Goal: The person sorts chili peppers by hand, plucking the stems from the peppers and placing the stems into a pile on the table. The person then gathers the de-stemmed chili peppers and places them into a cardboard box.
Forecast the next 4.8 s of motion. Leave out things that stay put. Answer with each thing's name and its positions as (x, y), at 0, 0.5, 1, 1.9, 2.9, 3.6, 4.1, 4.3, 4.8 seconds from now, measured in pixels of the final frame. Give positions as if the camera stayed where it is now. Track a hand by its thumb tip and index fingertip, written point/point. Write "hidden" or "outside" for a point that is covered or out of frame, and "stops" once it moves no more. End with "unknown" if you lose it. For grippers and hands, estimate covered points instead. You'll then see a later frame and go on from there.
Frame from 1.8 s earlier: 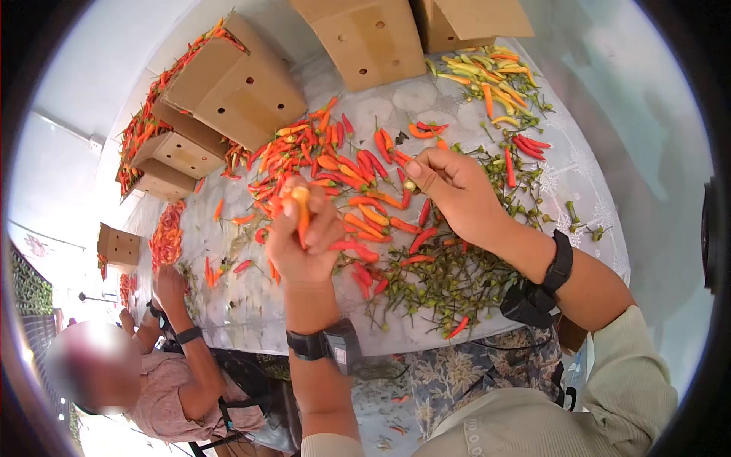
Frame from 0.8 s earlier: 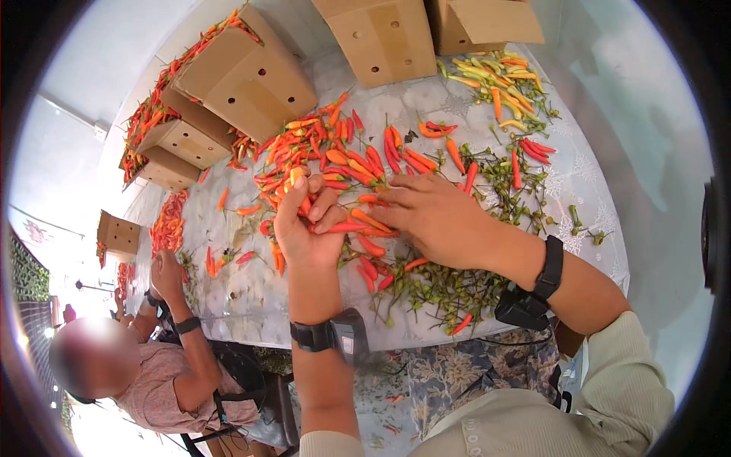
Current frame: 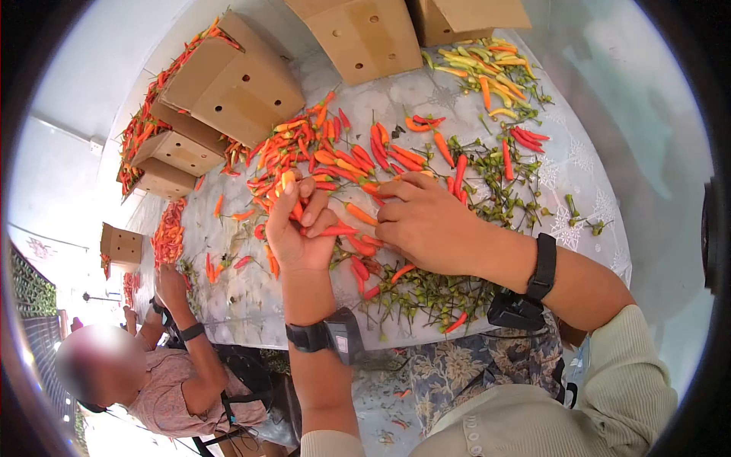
bunch of orange and red chilies: (291, 191) (308, 185) (339, 192) (349, 198) (332, 185) (349, 194) (357, 191) (356, 190) (325, 192)
slender orange chili: (361, 214) (368, 178) (362, 192) hidden hidden hidden hidden hidden hidden
curved orange chili: hidden hidden (411, 175) (401, 179) (358, 178) hidden hidden hidden hidden
left hand: (281, 185)/(294, 174) (300, 179)/(317, 175) (362, 201)/(354, 173) (363, 210)/(360, 187) (348, 183)/(350, 172) (378, 205)/(371, 186) (387, 202)/(377, 188) (386, 202)/(377, 188) (339, 199)/(351, 187)
right hand: (397, 241)/(386, 232) (399, 201)/(406, 190) (379, 232)/(386, 217) (421, 157)/(424, 152) (397, 205)/(388, 197) (390, 188)/(400, 192) (402, 194)/(417, 192) (401, 201)/(414, 198) (408, 150)/(411, 168)

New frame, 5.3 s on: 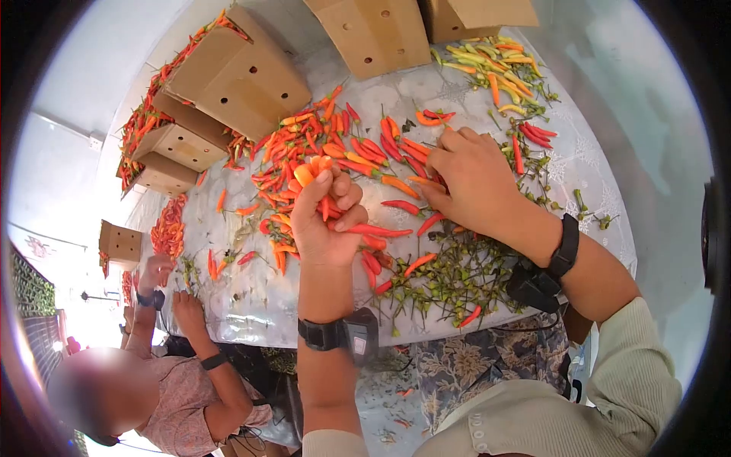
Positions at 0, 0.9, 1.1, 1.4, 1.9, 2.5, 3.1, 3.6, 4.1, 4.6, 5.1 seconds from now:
bunch of orange and red chilies: (315, 178) (352, 176) (317, 174) (325, 172) (351, 174) (366, 186) (371, 189) (354, 189) (296, 28) hidden hidden
yellow-orange chili: (399, 185) (399, 185) (399, 185) (411, 196) (404, 174) (409, 189) (413, 192) (397, 185) hidden hidden hidden
left hand: (316, 172)/(333, 164) (361, 186)/(365, 165) (327, 177)/(328, 156) (335, 173)/(339, 162) (372, 176)/(368, 164) (394, 198)/(393, 180) (399, 205)/(395, 185) (380, 211)/(369, 180) (347, 26)/(305, 16) unknown
right hand: (435, 184)/(444, 174) (410, 191)/(411, 168) (415, 207)/(408, 192) (426, 203)/(426, 192) (400, 190)/(406, 169) (410, 171)/(407, 177) (420, 179)/(426, 174) (422, 168)/(428, 161) (427, 218)/(425, 196) (431, 218)/(421, 203) (434, 213)/(432, 201)

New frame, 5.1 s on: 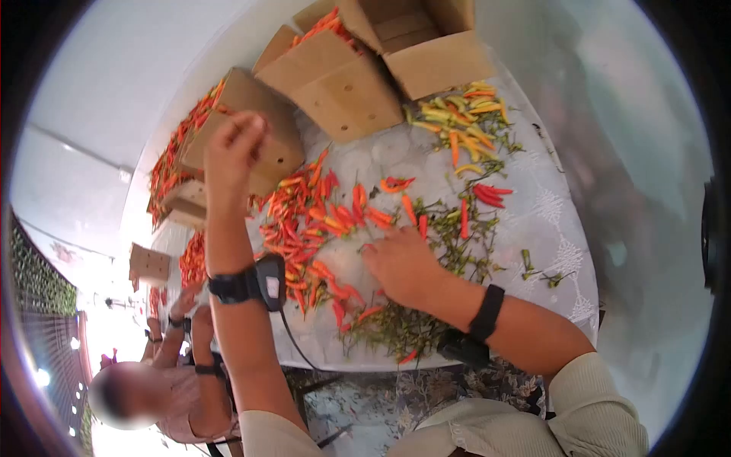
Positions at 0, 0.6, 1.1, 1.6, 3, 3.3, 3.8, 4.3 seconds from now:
small bunch of orange and red chilies: hidden hidden (342, 235) (344, 260) (310, 235) (307, 239) (326, 245) (336, 258)
left hand: (260, 123)/(261, 120) (323, 229)/(323, 216) (336, 243)/(329, 231) (340, 254)/(341, 240) (314, 233)/(321, 233) (316, 232)/(320, 236) (342, 251)/(341, 235) (353, 259)/(357, 248)
right hand: (381, 275)/(378, 266) (375, 268)/(376, 258) (368, 266)/(363, 253) (352, 264)/(355, 246) (354, 272)/(357, 259) (361, 265)/(350, 242) (364, 263)/(367, 256) (352, 254)/(359, 241)

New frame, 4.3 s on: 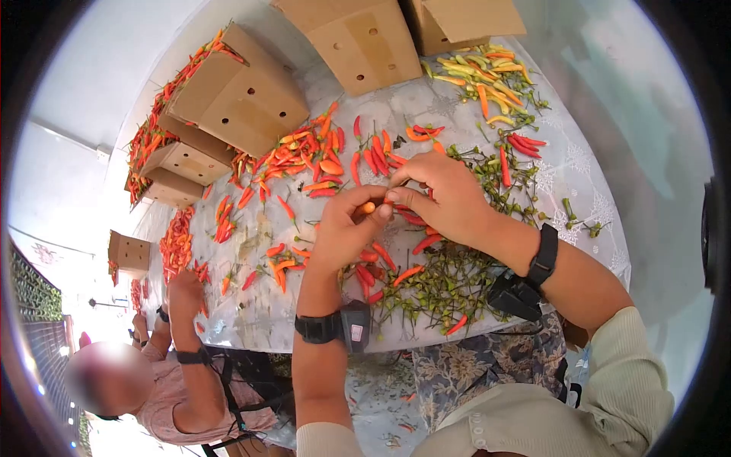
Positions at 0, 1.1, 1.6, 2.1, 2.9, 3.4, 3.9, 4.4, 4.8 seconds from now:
small bunch of orange and red chilies: (367, 208) (335, 186) (350, 204) (360, 210) (310, 189) (268, 196) (272, 197) (331, 195) (350, 202)
red-orange chili: hidden (364, 211) (380, 206) (384, 209) (322, 195) hidden hidden hidden hidden
plump orange chili: hidden hidden hidden hidden hidden hidden hidden (376, 208) (394, 196)
left hand: (390, 208)/(391, 196) (347, 182)/(351, 181) (382, 209)/(375, 200) (387, 211)/(388, 203) (305, 181)/(329, 180) (277, 182)/(276, 194) (281, 184)/(277, 186) (341, 203)/(336, 189) (380, 197)/(371, 187)
right hand: (396, 196)/(403, 181) (405, 230)/(394, 222) (399, 206)/(397, 196) (395, 209)/(404, 196) (391, 213)/(401, 214) (370, 188)/(369, 161) (334, 174)/(328, 170) (379, 212)/(371, 195) (405, 190)/(402, 178)

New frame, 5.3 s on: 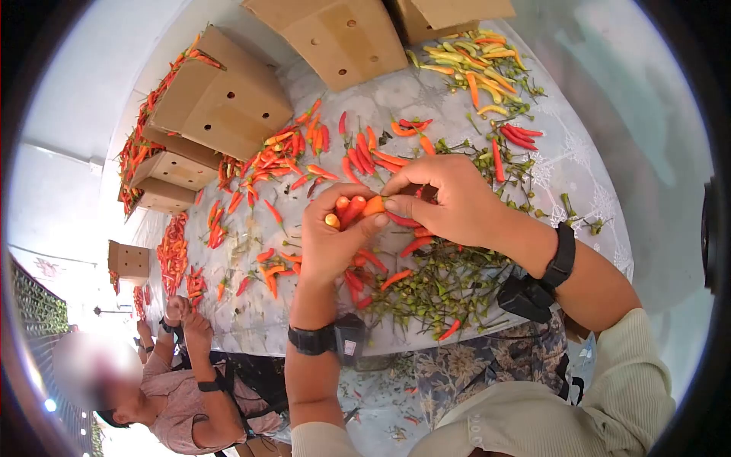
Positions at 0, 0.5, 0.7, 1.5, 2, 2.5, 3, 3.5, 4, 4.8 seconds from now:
small bunch of orange and red chilies: (345, 213) (345, 211) (343, 213) (347, 217) (341, 217) (301, 198) (309, 215) (320, 211) (311, 208) (343, 225)
plump orange chili: (375, 206) (374, 206) (373, 210) (376, 212) (368, 215) (318, 188) hidden hidden hidden hidden
long orange chili: hidden hidden hidden hidden hidden (331, 239) (331, 239) (331, 239) (351, 210) (362, 234)
left hand: (386, 217)/(371, 195) (386, 219)/(370, 198) (385, 224)/(368, 202) (384, 224)/(373, 199) (376, 225)/(367, 204) (320, 191)/(314, 182) (333, 220)/(322, 217) (342, 218)/(337, 209) (336, 210)/(328, 200) (382, 239)/(371, 223)
right hand: (394, 205)/(395, 197) (395, 205)/(398, 198) (384, 213)/(398, 211) (386, 206)/(401, 206) (382, 217)/(394, 213) (393, 247)/(388, 238) (389, 255)/(389, 247) (387, 318)/(381, 304) (390, 215)/(391, 201) (387, 226)/(389, 219)

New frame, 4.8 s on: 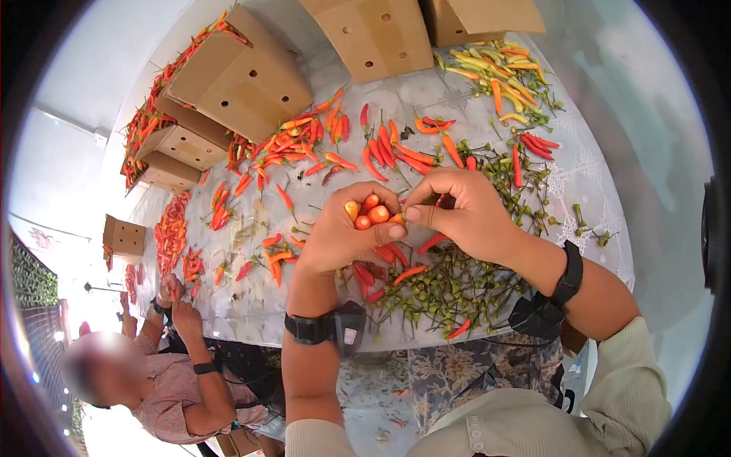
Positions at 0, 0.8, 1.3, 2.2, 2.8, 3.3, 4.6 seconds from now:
small bunch of orange and red chilies: (367, 213) (328, 189) (335, 185) (286, 189) (290, 185) (338, 189) (283, 188)
red chili: hidden hidden hidden (345, 205) (351, 197) (364, 181) hidden
left hand: (406, 229)/(394, 213) (364, 191)/(349, 174) (363, 181)/(352, 176) (295, 176)/(298, 165) (304, 167)/(303, 168) (372, 185)/(361, 174) (283, 175)/(290, 165)
right hand: (412, 217)/(413, 210) (402, 272)/(398, 267) (405, 257)/(398, 241) (410, 223)/(409, 205) (376, 201)/(379, 189) (376, 175)/(385, 171) (361, 254)/(352, 243)

